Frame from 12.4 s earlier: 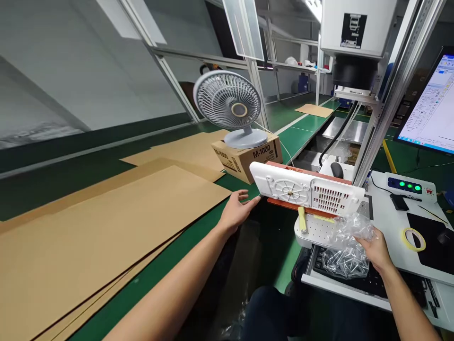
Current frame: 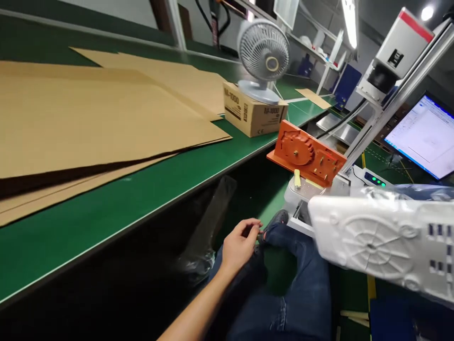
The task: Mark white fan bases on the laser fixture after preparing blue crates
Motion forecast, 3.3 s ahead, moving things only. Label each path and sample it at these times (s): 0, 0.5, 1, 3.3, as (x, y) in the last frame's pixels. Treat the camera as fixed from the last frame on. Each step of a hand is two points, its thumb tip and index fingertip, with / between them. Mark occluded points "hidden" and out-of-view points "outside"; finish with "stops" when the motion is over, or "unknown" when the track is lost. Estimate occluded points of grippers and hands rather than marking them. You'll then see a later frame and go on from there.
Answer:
white fan base: hidden (361, 270) (362, 261) (290, 155)
clear plastic bag: hidden (360, 273) (364, 267) (378, 253)
left hand: (258, 226)/(258, 225) (319, 225)/(338, 225) (356, 228)/(351, 228) (192, 219)/(231, 202)

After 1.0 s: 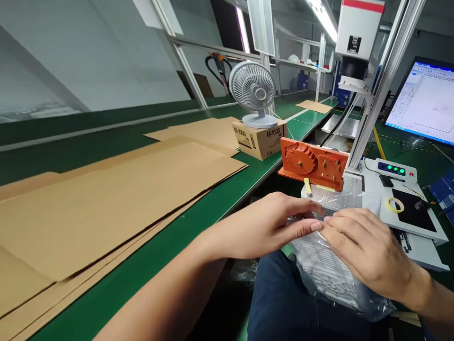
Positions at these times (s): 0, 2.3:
white fan base: (335, 258) (287, 164)
clear plastic bag: (337, 263) (382, 245)
left hand: (324, 225)/(329, 225) (218, 235)/(247, 217)
right hand: (334, 237)/(320, 230) (347, 253)/(348, 230)

